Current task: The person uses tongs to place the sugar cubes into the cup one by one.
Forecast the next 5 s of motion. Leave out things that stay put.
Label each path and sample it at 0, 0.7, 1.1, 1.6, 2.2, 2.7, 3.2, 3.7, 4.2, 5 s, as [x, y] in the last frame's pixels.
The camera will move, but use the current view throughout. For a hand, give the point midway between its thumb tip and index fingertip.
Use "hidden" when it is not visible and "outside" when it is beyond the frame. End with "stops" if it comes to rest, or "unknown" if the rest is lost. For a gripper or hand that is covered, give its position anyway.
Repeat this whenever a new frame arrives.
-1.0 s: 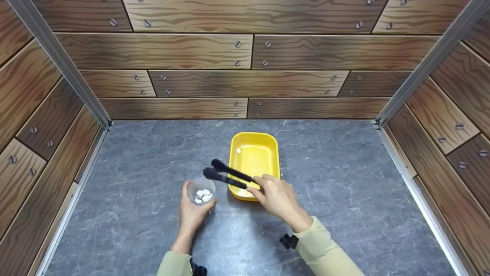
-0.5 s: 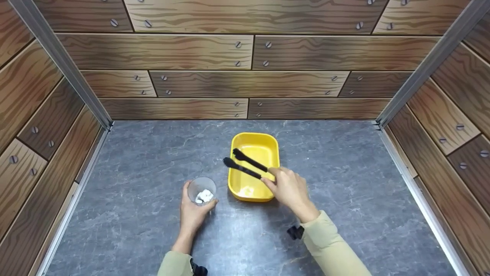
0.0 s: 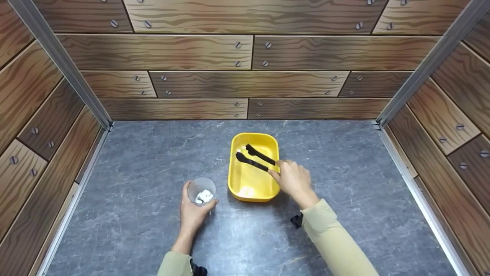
black tongs: [260, 161] [259, 155] [255, 156] [253, 156] [253, 155] [255, 155] [259, 155] [260, 154] [257, 155] [242, 173]
right hand: [279, 171] [277, 166] [273, 167] [271, 166] [271, 165] [273, 164] [276, 166] [279, 167] [277, 169] [266, 187]

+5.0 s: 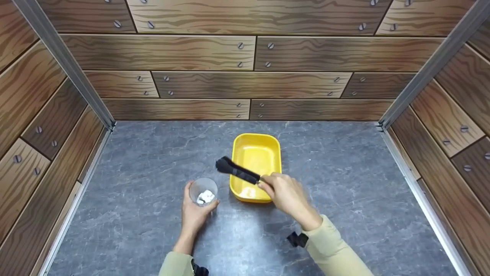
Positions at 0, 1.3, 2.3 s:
black tongs: [243, 174] [264, 172] [310, 177]
right hand: [267, 188] [287, 185] [326, 189]

